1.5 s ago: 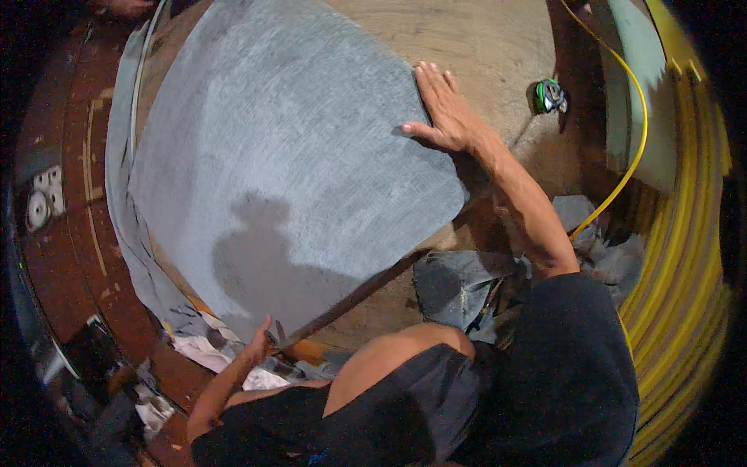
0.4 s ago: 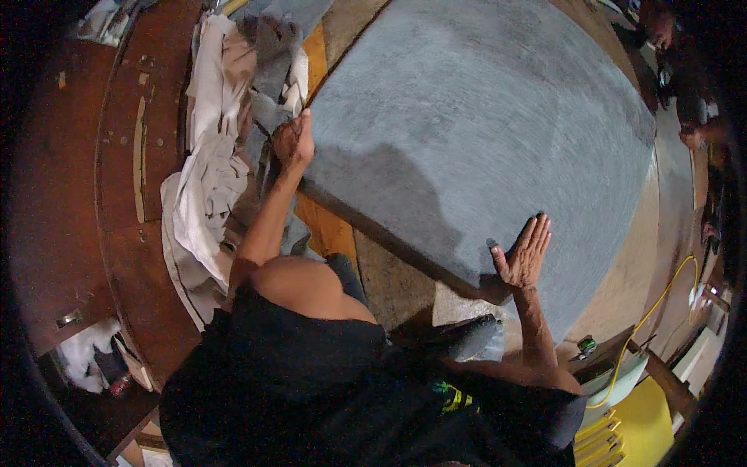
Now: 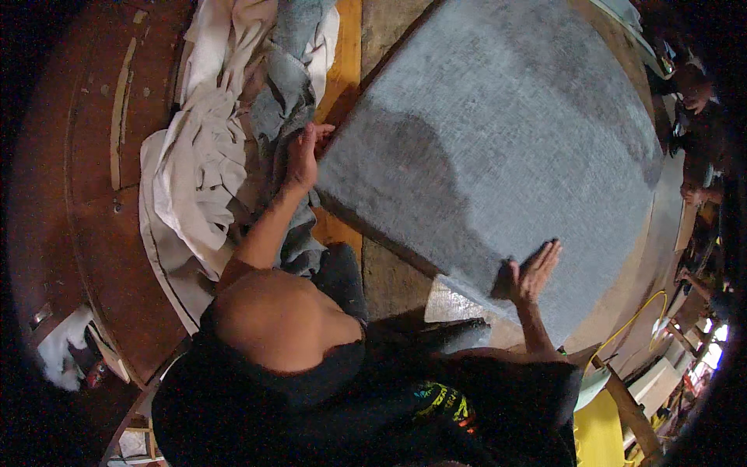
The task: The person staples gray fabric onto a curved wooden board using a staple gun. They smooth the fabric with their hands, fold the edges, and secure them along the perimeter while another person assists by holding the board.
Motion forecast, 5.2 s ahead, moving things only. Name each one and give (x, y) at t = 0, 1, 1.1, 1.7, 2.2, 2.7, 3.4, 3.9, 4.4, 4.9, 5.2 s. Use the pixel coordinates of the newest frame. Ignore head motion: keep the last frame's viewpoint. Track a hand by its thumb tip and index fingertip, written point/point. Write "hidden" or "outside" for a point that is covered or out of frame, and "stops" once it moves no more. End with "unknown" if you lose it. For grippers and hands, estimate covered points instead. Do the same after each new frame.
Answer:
wooden board covered in gray fabric: (496, 158) (496, 158) (496, 158) (496, 158) (496, 158) (506, 164) (513, 165) (531, 196) (602, 243) (659, 191) (660, 173)
left hand: (309, 125)/(332, 131) (351, 154)/(331, 135) (354, 153)/(335, 133) (354, 148)/(336, 129) (341, 145)/(325, 127) (333, 140)/(304, 128) (349, 155)/(338, 148) (309, 139)/(310, 137) unknown
right hand: (512, 260)/(550, 243) (545, 203)/(577, 199) (518, 180)/(556, 165) (397, 65)/(445, 37) (495, 301)/(502, 265) (531, 323)/(521, 322) (536, 308)/(528, 298) (581, 350)/(576, 333) unknown

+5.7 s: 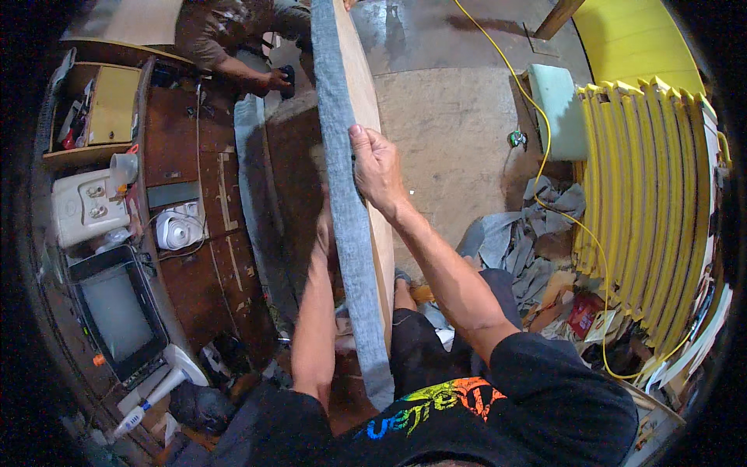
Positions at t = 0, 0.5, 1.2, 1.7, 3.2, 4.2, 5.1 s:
wooden board covered in gray fabric: (356, 204) (341, 174) (341, 209) (350, 206) (353, 173) (331, 207) (334, 223)
left hand: (339, 189)/(355, 177) (311, 143)/(300, 109) (298, 125)/(301, 101) (324, 110)/(319, 81) (323, 144)/(325, 111) (303, 157)/(303, 110) (317, 161)/(316, 106)
right hand: (356, 129)/(347, 149) (316, 140)/(318, 157) (327, 113)/(331, 141) (343, 124)/(338, 147) (326, 138)/(329, 147) (640, 295)/(638, 295) (432, 166)/(429, 153)

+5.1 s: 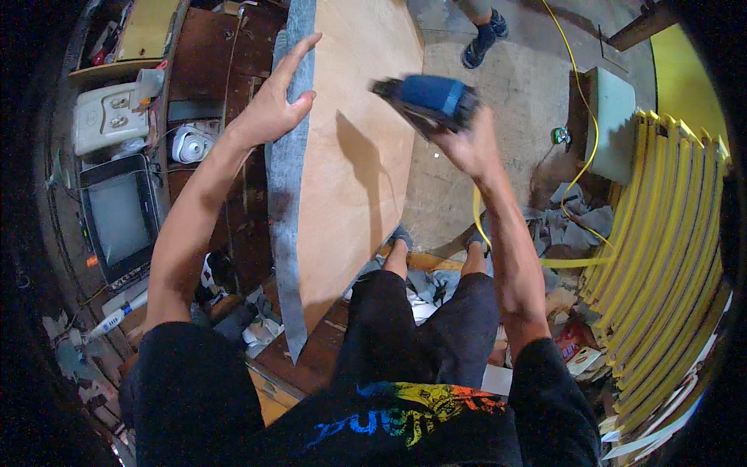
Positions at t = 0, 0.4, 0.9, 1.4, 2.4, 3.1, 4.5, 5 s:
wooden board covered in gray fabric: (338, 163) (322, 168) (323, 166) (317, 176) (321, 196) (326, 184) (321, 190) (325, 176)
blue pneumatic staple gun: (430, 100) (331, 89) (379, 169) (408, 312) (342, 333) stops
left hand: (309, 92)/(318, 35) (308, 92)/(318, 36) (313, 94)/(318, 39) (329, 85)/(314, 26) (336, 82)/(312, 28) (309, 140)/(322, 111) (329, 157)/(323, 106) (334, 198)/(306, 152)
right hand: (439, 124)/(441, 110) (374, 108)/(378, 98) (423, 199)/(427, 175) (400, 324)/(406, 320) (359, 297)/(362, 292) (341, 164)/(326, 177) (351, 170)/(333, 176) (362, 148)/(348, 161)

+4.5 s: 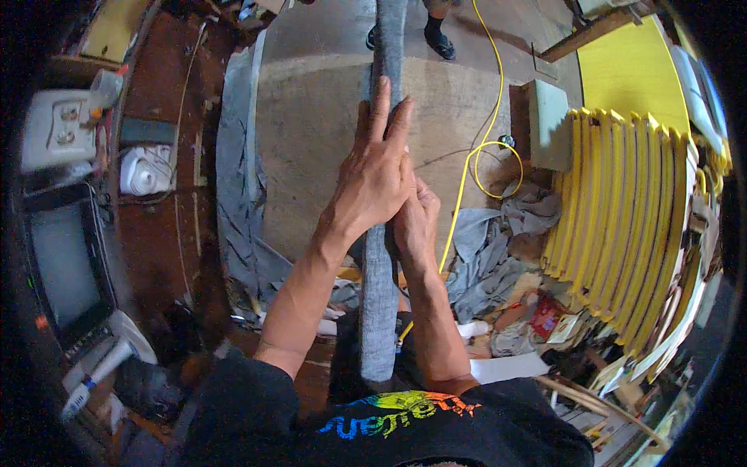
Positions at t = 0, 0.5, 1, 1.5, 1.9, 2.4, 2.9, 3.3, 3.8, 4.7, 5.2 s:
wooden board covered in gray fabric: (382, 187) (383, 172) (366, 173) (376, 167) (380, 171) (378, 175) (378, 187) (373, 193) (370, 193) (369, 198) (368, 201)
blue pneumatic staple gun: (398, 348) (398, 348) (398, 348) hidden hidden hidden (376, 353) (397, 315) (456, 212) (423, 149) (441, 120)
left hand: (401, 149)/(400, 99) (405, 191)/(372, 145) (352, 83)/(371, 80) (366, 92)/(368, 68) (371, 117)/(361, 79) (367, 151)/(369, 94) (358, 152)/(366, 91) (353, 157)/(358, 90) (354, 158)/(356, 90) unknown
right hand: (410, 165)/(383, 174) (421, 144)/(399, 159) (400, 135)/(373, 154) (387, 136)/(366, 161) (378, 135)/(361, 159) (378, 254)/(383, 254) (371, 353)/(372, 347) (411, 326)/(413, 303) (446, 231)/(446, 222) (400, 163)/(411, 154) (403, 120)/(403, 104)

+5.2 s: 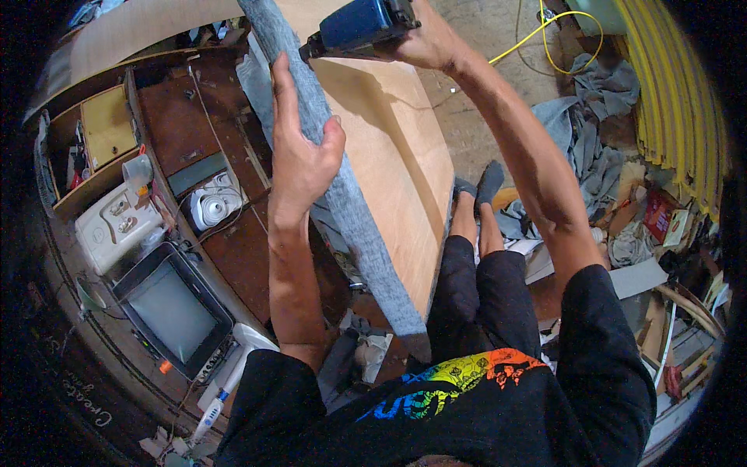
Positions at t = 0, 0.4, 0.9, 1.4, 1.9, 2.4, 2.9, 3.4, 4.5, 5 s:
wooden board covered in gray fabric: (368, 152) (365, 155) (380, 173) (394, 173) (399, 171) (399, 174) (400, 168) (400, 154) (384, 149) (389, 155)
blue pneumatic staple gun: (362, 26) (460, 122) (506, 252) (505, 255) (505, 259) (490, 287) stops
left hand: (331, 118)/(286, 54) (339, 112)/(291, 50) (355, 101)/(299, 48) (377, 100)/(310, 66) (382, 96)/(318, 62) (385, 92)/(335, 56) (355, 154)/(379, 129) (440, 232)/(397, 181) (433, 200)/(400, 135) (328, 97)/(327, 63)
right hand: (366, 44)/(358, 28) (472, 152)/(469, 125) (487, 277)/(491, 266) (492, 281)/(495, 275) (491, 291)/(495, 292) (465, 239)/(473, 245) (420, 185)/(428, 208) (441, 154)/(432, 180) (423, 114)/(405, 137) (405, 126)/(392, 149)

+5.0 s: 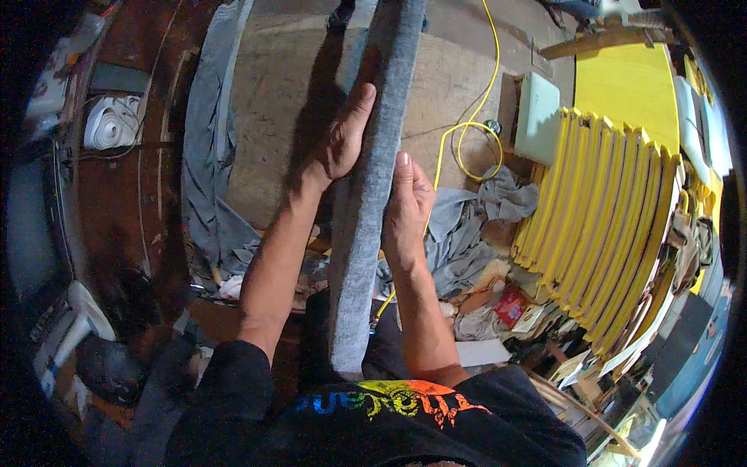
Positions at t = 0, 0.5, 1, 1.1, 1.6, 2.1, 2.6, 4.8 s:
wooden board covered in gray fabric: (373, 169) (373, 150) (363, 150) (368, 148) (373, 163) (343, 165) (362, 161) (356, 182)
blue pneumatic staple gun: (372, 329) (372, 329) (372, 329) (372, 329) (372, 329) (372, 329) (372, 329) (360, 212)
left hand: (367, 90)/(371, 62) (382, 140)/(391, 81) (355, 99)/(343, 59) (363, 132)/(343, 81) (368, 210)/(350, 146) (291, 103)/(300, 93) (357, 173)/(336, 108) (327, 207)/(353, 122)
right hand: (406, 154)/(376, 166) (376, 162)/(362, 194) (355, 163)/(341, 191) (357, 163)/(343, 191) (361, 198)/(344, 223) (344, 194)/(332, 214) (343, 193)/(332, 213) (396, 228)/(397, 214)

